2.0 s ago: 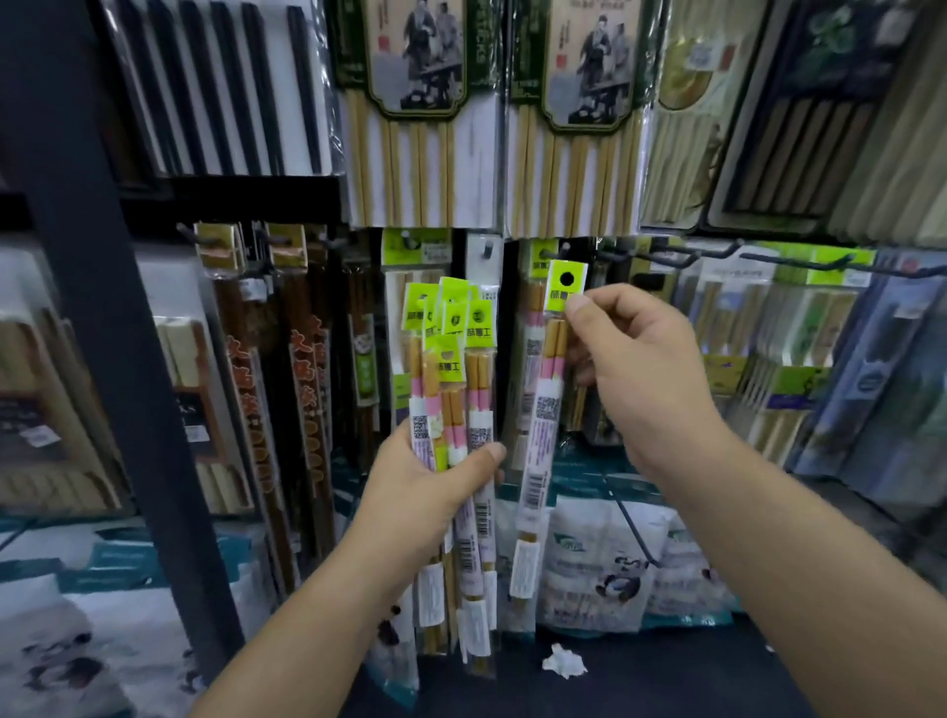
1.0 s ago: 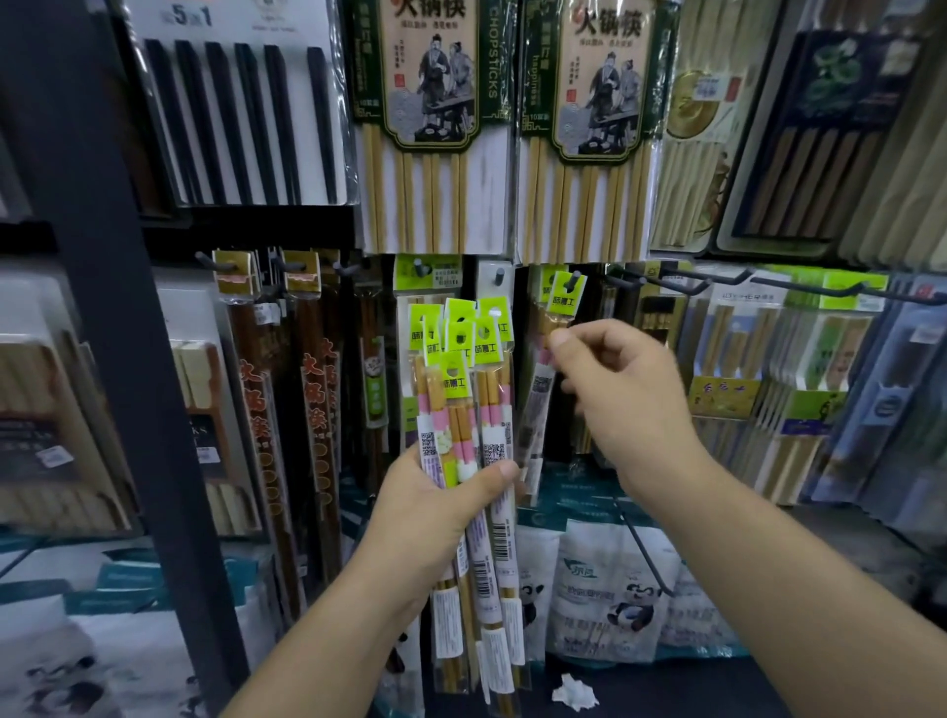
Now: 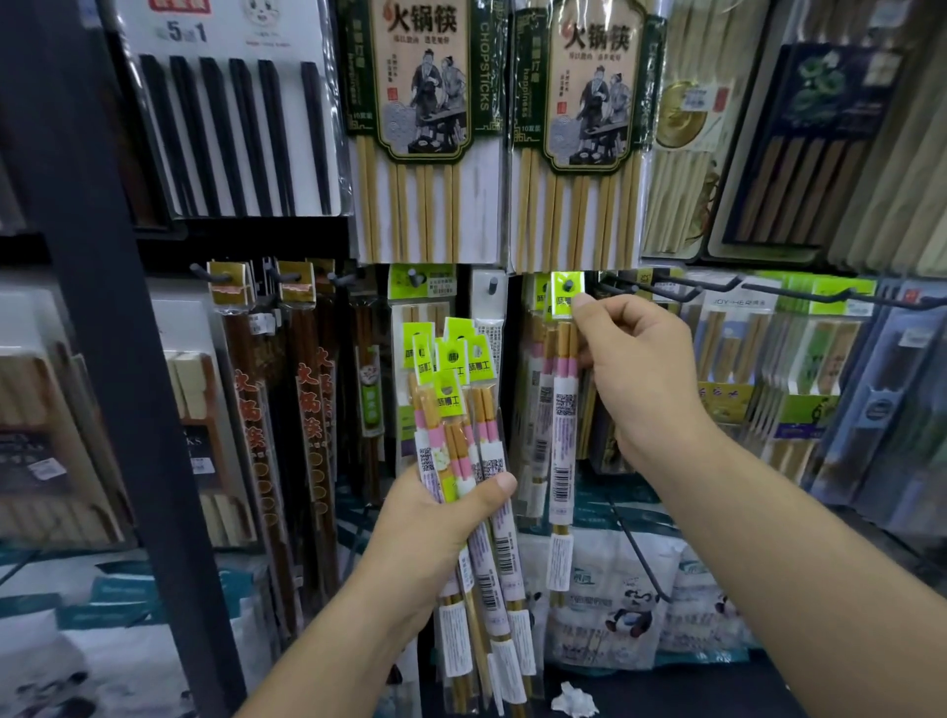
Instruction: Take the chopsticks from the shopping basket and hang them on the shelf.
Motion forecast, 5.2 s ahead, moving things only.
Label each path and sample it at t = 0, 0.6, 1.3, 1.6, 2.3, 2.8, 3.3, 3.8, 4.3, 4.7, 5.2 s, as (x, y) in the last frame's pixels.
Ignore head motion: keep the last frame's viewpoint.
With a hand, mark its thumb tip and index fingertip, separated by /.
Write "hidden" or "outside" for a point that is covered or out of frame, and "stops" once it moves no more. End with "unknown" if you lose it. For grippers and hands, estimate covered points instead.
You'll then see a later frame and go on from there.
bunch of green-tagged chopstick packs: (468, 511) (469, 508) (449, 510) (453, 509) (452, 515) (442, 512) (451, 510) (461, 516) (453, 510) (455, 511) (471, 510)
green-tagged chopstick pack: (564, 437) (532, 419) hidden hidden hidden hidden hidden hidden hidden hidden hidden
green-tagged chopstick pack: hidden hidden hidden hidden (507, 456) (543, 448) (537, 436) (537, 436) (537, 436) hidden hidden
green-tagged chopstick pack: hidden hidden hidden hidden (478, 462) (467, 467) (486, 469) (505, 471) (564, 443) (554, 440) (541, 434)
left hand: (511, 474)/(504, 444) (516, 480)/(511, 447) (489, 473)/(489, 453) (480, 463)/(475, 444) (472, 460)/(483, 449) (462, 456)/(471, 446) (480, 460)/(483, 457) (502, 465)/(510, 452) (486, 468)/(489, 465) (493, 469)/(488, 456) (514, 480)/(503, 445)
right hand: (579, 293)/(567, 326) (531, 353)/(531, 373) (578, 295)/(566, 328) (574, 318)/(562, 343) (557, 334)/(541, 355) (572, 300)/(561, 333) (571, 320)/(574, 347) (522, 353)/(513, 378) (579, 295)/(561, 331) (570, 310)/(554, 340) (489, 380)/(488, 396)

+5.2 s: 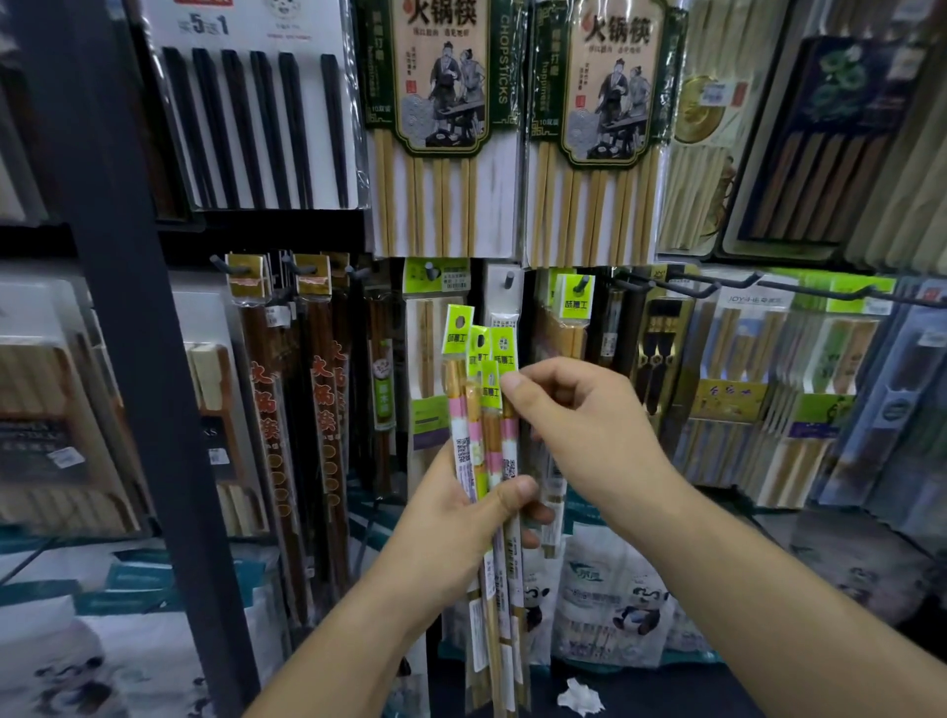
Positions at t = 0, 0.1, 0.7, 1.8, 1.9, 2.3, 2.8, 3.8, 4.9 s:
bunch of green-tagged chopstick packs: (485, 503) (481, 503) (462, 502) (458, 502) (454, 499) (453, 502) (458, 503) (451, 499) hidden
green-tagged chopstick pack: (511, 496) (512, 496) (578, 445) (565, 439) (565, 439) hidden hidden hidden hidden
green-tagged chopstick pack: hidden hidden hidden (519, 482) (538, 454) (570, 433) (565, 428) hidden hidden
green-tagged chopstick pack: hidden hidden hidden hidden hidden hidden (471, 498) (567, 433) hidden
left hand: (528, 474)/(517, 439) (524, 468)/(520, 436) (488, 452)/(502, 447) (497, 449)/(512, 424) (485, 452)/(501, 428) (487, 448)/(513, 470) (480, 456)/(479, 451) (488, 442)/(471, 460) (484, 431)/(511, 444)
right hand: (505, 374)/(503, 390) (512, 372)/(507, 392) (590, 298)/(575, 338) (550, 357)/(542, 373) (577, 323)/(569, 343) (595, 283)/(591, 320) (592, 297)/(588, 332) (601, 289)/(587, 318) (588, 301)/(573, 329)

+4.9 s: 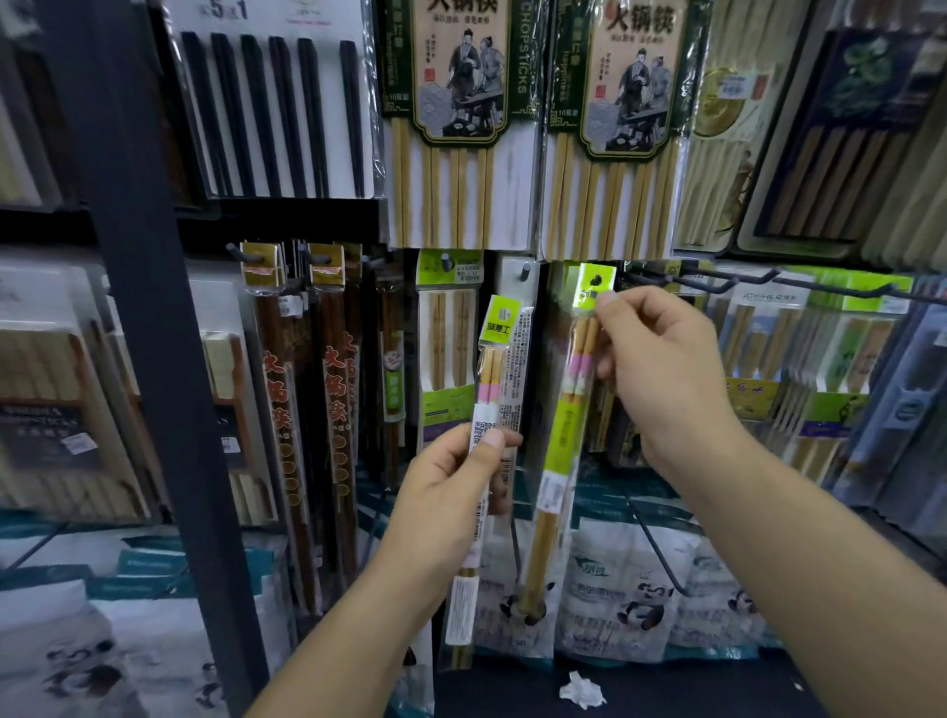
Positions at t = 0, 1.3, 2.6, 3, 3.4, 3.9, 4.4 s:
green-tagged chopstick pack: (478, 481) (573, 433) (570, 412) (565, 400) (558, 389) (558, 381) hidden
left hand: (497, 423)/(525, 437) (582, 424)/(596, 403) (598, 311)/(565, 297) (584, 310)/(557, 298) (578, 317)/(550, 303) (587, 569)/(556, 532) outside
right hand: (605, 295)/(590, 322) (615, 273)/(608, 317) (605, 351)/(597, 307) (584, 343)/(571, 309) (568, 357)/(565, 324) (599, 535)/(584, 524) outside

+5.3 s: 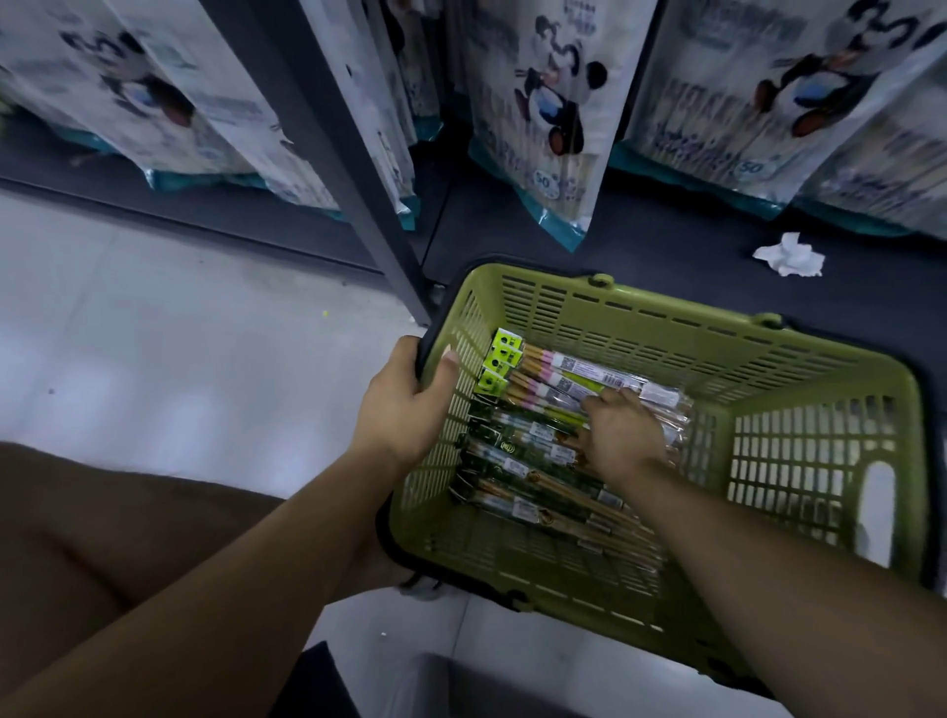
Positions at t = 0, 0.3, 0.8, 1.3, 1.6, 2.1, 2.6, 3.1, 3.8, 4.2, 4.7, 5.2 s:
bunch of green-tagged chopstick packs: (570, 407) (577, 399) (447, 338) (426, 356) (427, 361) (431, 365) (485, 384) (445, 367) (436, 364) stops
left hand: (452, 349)/(438, 371) (454, 359)/(443, 360) (453, 321)/(466, 331) (430, 312)/(438, 329) (435, 313)/(444, 333) (440, 316)/(451, 330) (504, 343)/(483, 340) (454, 310)/(454, 324) (454, 318)/(449, 319) (454, 318)/(450, 318) (455, 317)/(449, 316) (460, 320)/(457, 326)
right hand: (588, 432)/(585, 408) (581, 409)/(586, 404) (483, 405)/(485, 406) (572, 421)/(590, 390) (568, 431)/(582, 404) (590, 428)/(595, 423) (498, 404)/(502, 401) (540, 380)/(529, 371) (600, 399)/(598, 384) (584, 408)/(595, 403) (585, 408)/(595, 396) (597, 403)/(609, 405)

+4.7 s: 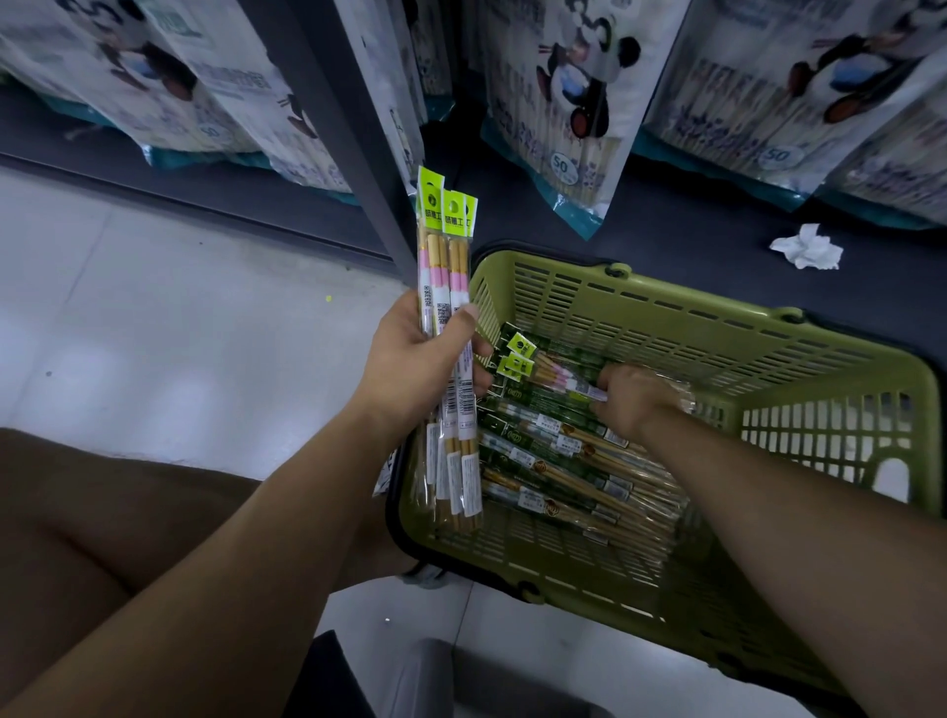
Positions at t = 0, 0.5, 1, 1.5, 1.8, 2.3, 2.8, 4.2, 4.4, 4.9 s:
bunch of green-tagged chopstick packs: (450, 355) (452, 350) (571, 341) (758, 249) hidden hidden hidden hidden hidden hidden
left hand: (470, 305)/(463, 305) (474, 309)/(471, 315) (634, 297)/(622, 278) (919, 122)/(846, 120) unknown
right hand: (593, 399)/(602, 387) (606, 395)/(619, 397) (580, 372)/(596, 379) (910, 246)/(856, 315) unknown

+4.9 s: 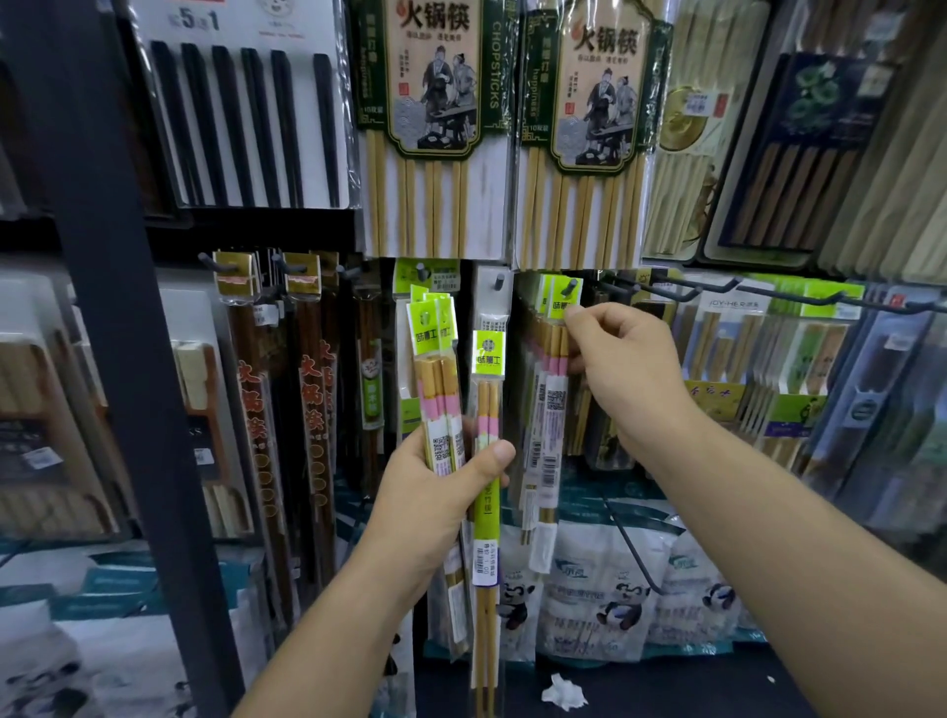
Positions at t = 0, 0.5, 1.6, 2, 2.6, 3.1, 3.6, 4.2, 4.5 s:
green-tagged chopstick pack: (487, 511) (497, 519) (557, 441) (538, 412) (543, 426) (543, 426) hidden hidden hidden
green-tagged chopstick pack: hidden hidden hidden (476, 497) (515, 473) (558, 439) (533, 414) hidden hidden
green-tagged chopstick pack: hidden hidden hidden hidden hidden hidden (483, 504) (550, 437) (560, 436)
left hand: (506, 444)/(489, 436) (524, 450)/(499, 443) (480, 419)/(487, 432) (485, 421)/(494, 422) (489, 424)/(506, 427) (480, 424)/(484, 433) (489, 432)/(502, 429) (468, 426)/(483, 425) (486, 432)/(489, 441)
right hand: (572, 304)/(557, 337) (512, 373)/(508, 385) (584, 299)/(571, 319) (578, 316)/(570, 340) (548, 328)/(536, 349) (578, 295)/(568, 330) (549, 332)/(540, 358) (576, 300)/(564, 330) (583, 295)/(573, 325)

